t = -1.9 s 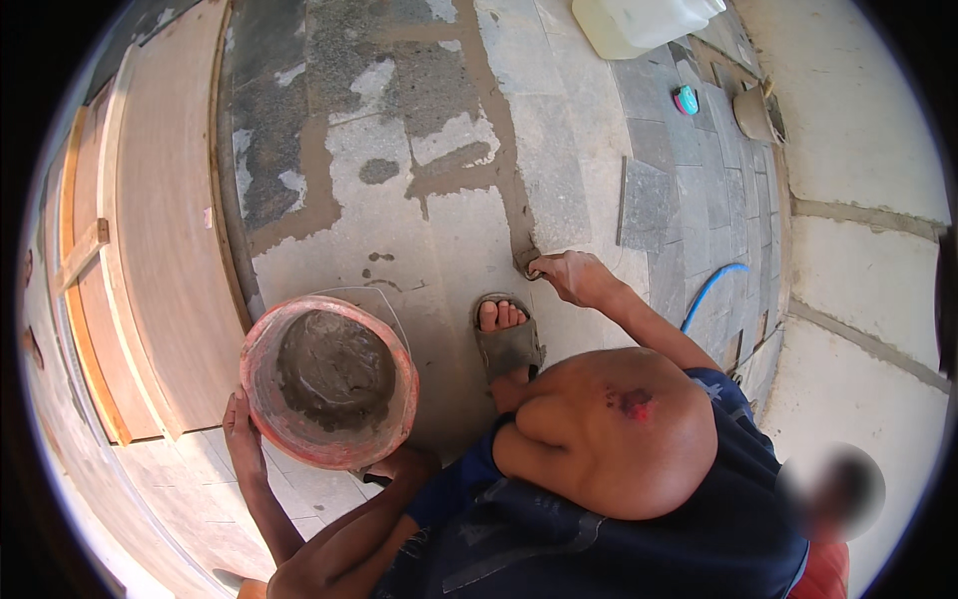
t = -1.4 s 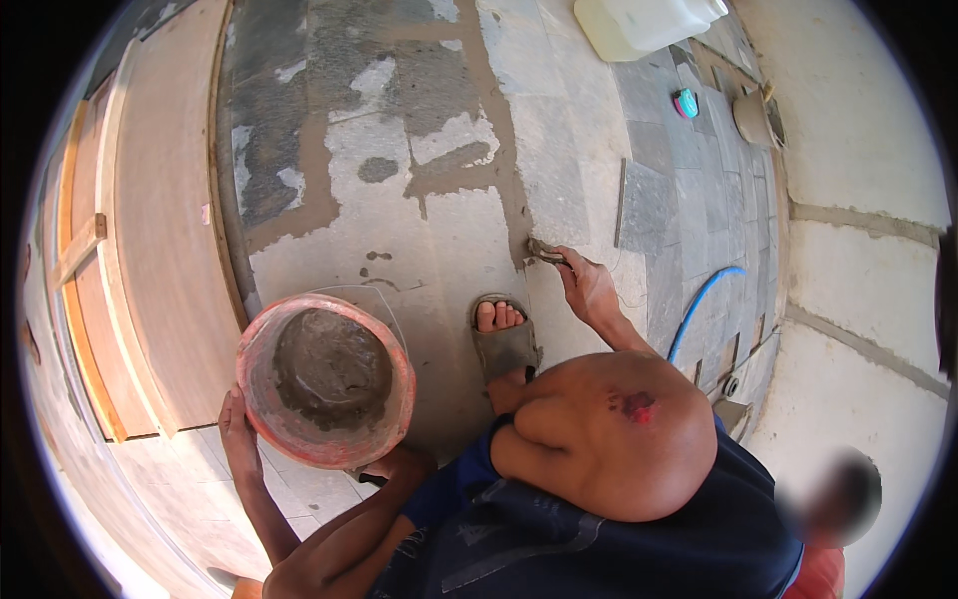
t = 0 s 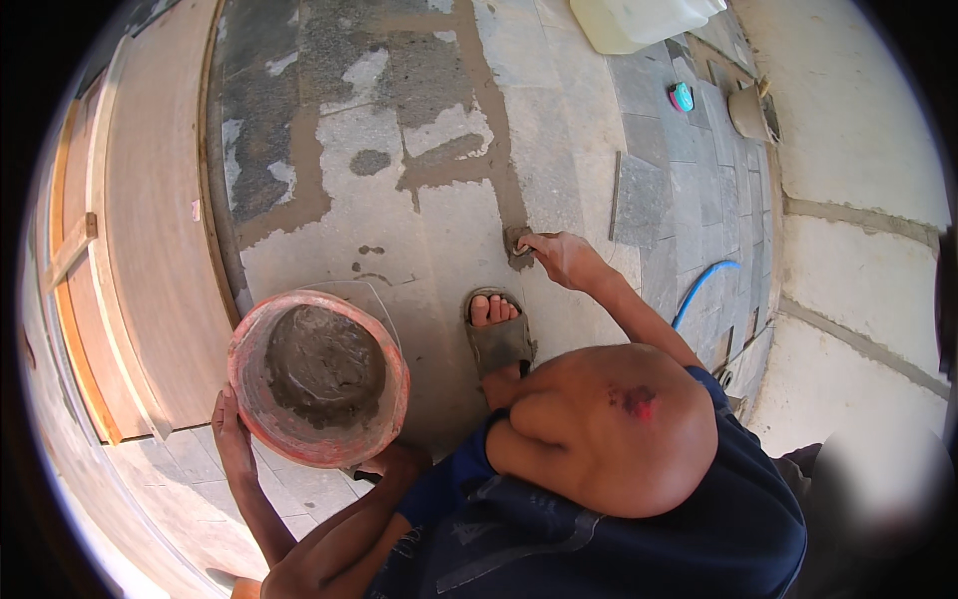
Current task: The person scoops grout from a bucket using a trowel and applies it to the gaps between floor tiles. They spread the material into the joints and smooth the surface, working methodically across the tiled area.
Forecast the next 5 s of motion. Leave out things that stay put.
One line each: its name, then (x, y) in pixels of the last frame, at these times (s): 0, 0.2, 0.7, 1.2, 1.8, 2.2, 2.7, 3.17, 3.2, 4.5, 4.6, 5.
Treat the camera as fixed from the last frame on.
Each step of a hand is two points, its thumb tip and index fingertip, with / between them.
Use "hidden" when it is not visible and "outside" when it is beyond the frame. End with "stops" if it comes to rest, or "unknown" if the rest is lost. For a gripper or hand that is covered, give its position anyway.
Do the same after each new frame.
orange plastic grout bucket: (319, 379) (321, 377) (322, 375) (320, 378) (316, 382) (323, 376) (329, 390) (340, 395) (339, 394) (327, 355) (318, 352) (332, 365)
small grout trowel: (518, 243) (525, 265) (547, 259) (521, 253) (536, 286) (417, 246) (313, 408) (340, 379) (341, 374) hidden hidden hidden
left hand: (222, 387)/(240, 381) (222, 386)/(243, 381) (222, 387)/(243, 387) (222, 386)/(243, 381) (223, 388)/(246, 389) (227, 386)/(249, 399) (255, 415)/(275, 428) (276, 430)/(302, 437) (274, 428)/(302, 433) (265, 390)/(281, 400) (260, 392)/(273, 403) (272, 389)/(280, 399)
right hand: (538, 254)/(526, 244) (545, 277)/(534, 268) (557, 258)/(546, 251) (541, 262)/(530, 252) (560, 281)/(549, 275) (455, 236)/(433, 224) (340, 383)/(323, 381) (356, 375)/(354, 372) (358, 374)/(355, 372) (359, 348)/(354, 348) (357, 349)/(353, 348) (371, 348)/(365, 349)

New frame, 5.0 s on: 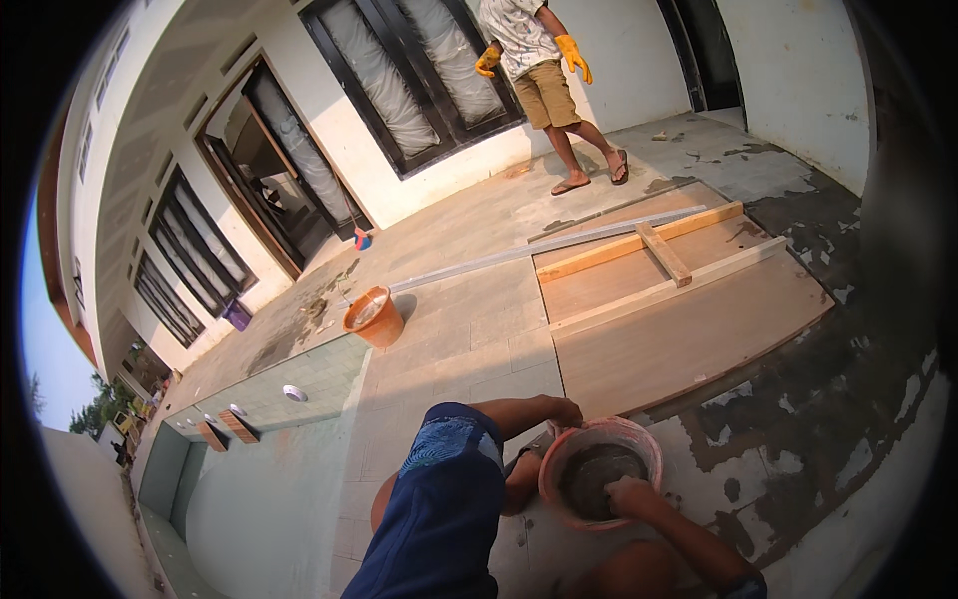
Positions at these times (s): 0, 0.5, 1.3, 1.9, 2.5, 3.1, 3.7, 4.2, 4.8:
orange plastic grout bucket: (600, 473) (601, 476) (525, 452) stops
small grout trowel: hidden (719, 496) (773, 499) (768, 497) (756, 504) (786, 498) (734, 518) (740, 516) (744, 524)
left hand: (594, 427)/(579, 431) (578, 422)/(562, 434) (482, 423)/(488, 428) stops
right hand: (617, 500)/(614, 497) (732, 510)/(731, 497) (766, 527)/(768, 508) (772, 504)/(774, 494) (758, 520)/(760, 504) (788, 508)/(792, 499) (739, 521)/(739, 513) (739, 531)/(742, 517) (752, 531)/(752, 523)

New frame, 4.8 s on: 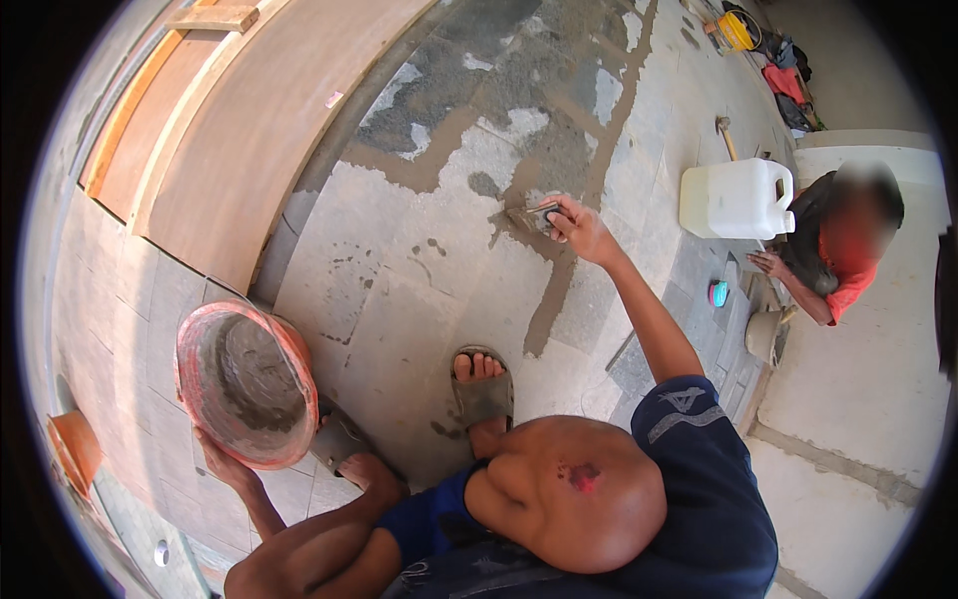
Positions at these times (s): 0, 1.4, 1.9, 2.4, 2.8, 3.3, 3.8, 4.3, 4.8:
orange plastic grout bucket: (247, 386) (247, 387) (248, 387) (248, 384) (250, 384) (251, 381) (261, 372) (279, 346) (265, 354)
small grout trowel: (531, 217) (524, 165) (504, 242) (521, 211) (495, 256) (506, 238) (500, 234) (302, 361) (355, 327)
left hand: (195, 433)/(203, 418) (196, 434)/(206, 417) (197, 435)/(206, 418) (197, 432)/(209, 415) (196, 433)/(208, 416) (197, 433)/(206, 413) (200, 426)/(214, 405) (209, 386)/(235, 402) (188, 403)/(207, 386)
right hand: (549, 219)/(539, 211) (542, 179)/(532, 165) (525, 253)/(510, 243) (534, 229)/(525, 213) (518, 270)/(505, 254) (524, 247)/(513, 238) (511, 230)/(504, 221) (317, 379)/(298, 373) (392, 317)/(372, 309)

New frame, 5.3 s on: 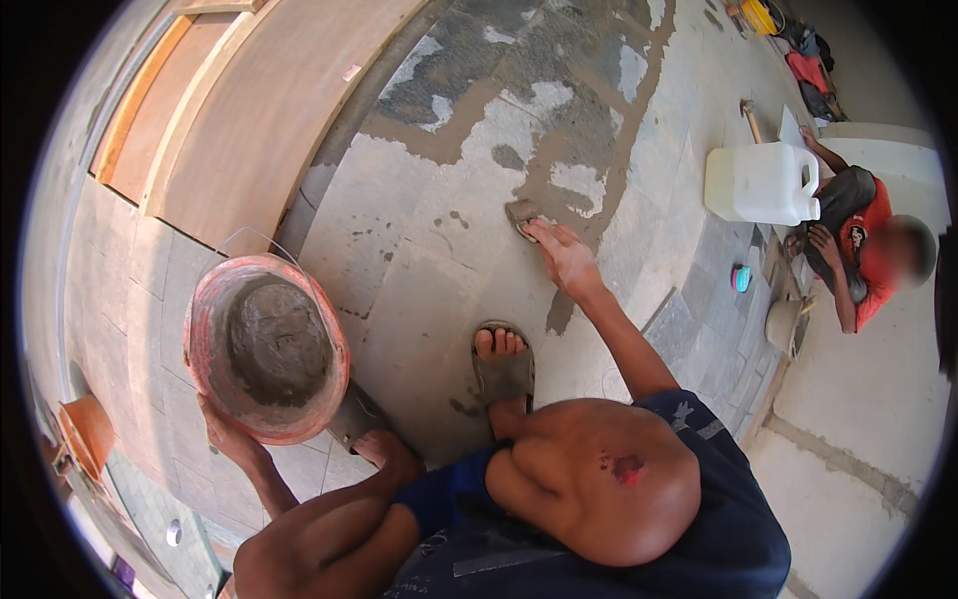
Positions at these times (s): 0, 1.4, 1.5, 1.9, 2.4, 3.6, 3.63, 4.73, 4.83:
orange plastic grout bucket: (268, 349) (258, 362) (259, 361) (257, 361) (259, 365) (261, 356) (261, 355) (298, 319) (304, 317)
small grout trowel: (522, 217) (531, 203) (529, 213) (501, 251) (506, 214) (527, 201) (524, 207) (302, 311) (309, 311)
left hand: (199, 400)/(213, 384) (204, 407)/(212, 393) (203, 407)/(211, 393) (201, 408)/(214, 392) (208, 406)/(217, 389) (204, 403)/(218, 384) (204, 403)/(218, 384) (226, 365)/(250, 393) (233, 359)/(252, 396)
right hand: (548, 246)/(533, 228) (549, 220)/(546, 203) (542, 235)/(535, 217) (518, 264)/(510, 248) (521, 229)/(522, 216) (536, 216)/(534, 201) (531, 218)/(530, 203) (313, 334)/(307, 322) (319, 333)/(315, 322)

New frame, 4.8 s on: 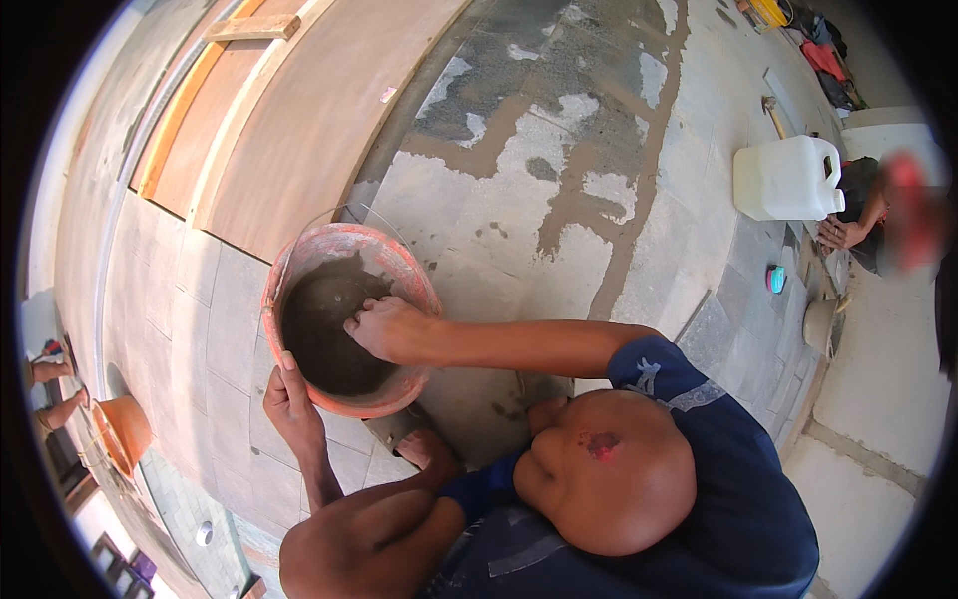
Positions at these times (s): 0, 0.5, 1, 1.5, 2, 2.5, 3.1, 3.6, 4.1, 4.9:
orange plastic grout bucket: (350, 320) (341, 321) (321, 335) (320, 338) stops
small grout trowel: (355, 317) (356, 334) (551, 253) (553, 251) (526, 271) (533, 269) (542, 237) (513, 294) (517, 268) (517, 280)
left hand: (281, 359)/(298, 394) (271, 361)/(298, 369) (243, 381)/(262, 370) (243, 384)/(258, 370) stops
right hand: (364, 338)/(360, 328) (369, 343)/(360, 330) (569, 274)/(561, 252) (569, 268)/(564, 251) (533, 288)/(530, 272) (562, 302)/(542, 286) (552, 249)/(551, 236) (526, 305)/(523, 298) (537, 282)/(534, 262) (538, 305)/(524, 289)

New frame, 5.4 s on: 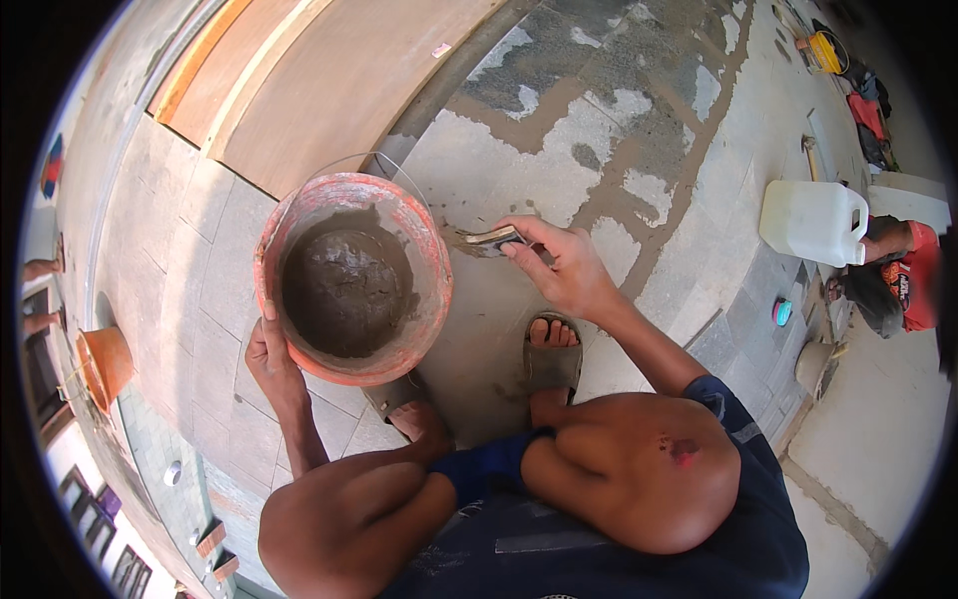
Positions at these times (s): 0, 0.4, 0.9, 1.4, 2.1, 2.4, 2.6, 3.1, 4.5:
orange plastic grout bucket: (353, 279) (381, 270) (355, 277) (352, 278) (343, 284) stops
small grout trowel: (488, 241) (390, 299) (534, 230) (503, 229) (493, 221) (514, 237) (537, 253) (496, 227) (500, 220)
left hand: (264, 310)/(292, 325) (316, 292)/(323, 335) (264, 314)/(292, 311) (262, 318)/(283, 306) (253, 323)/(275, 308) (251, 323)/(274, 308) (252, 324)/(276, 309) (253, 324)/(269, 305) (245, 326)/(262, 309)
right hand: (511, 250)/(502, 228) (408, 298)/(393, 287) (565, 231)/(550, 226) (526, 273)/(508, 249) (517, 233)/(501, 229) (536, 251)/(527, 249) (558, 257)/(537, 254) (522, 244)/(499, 236) (528, 234)/(508, 225)

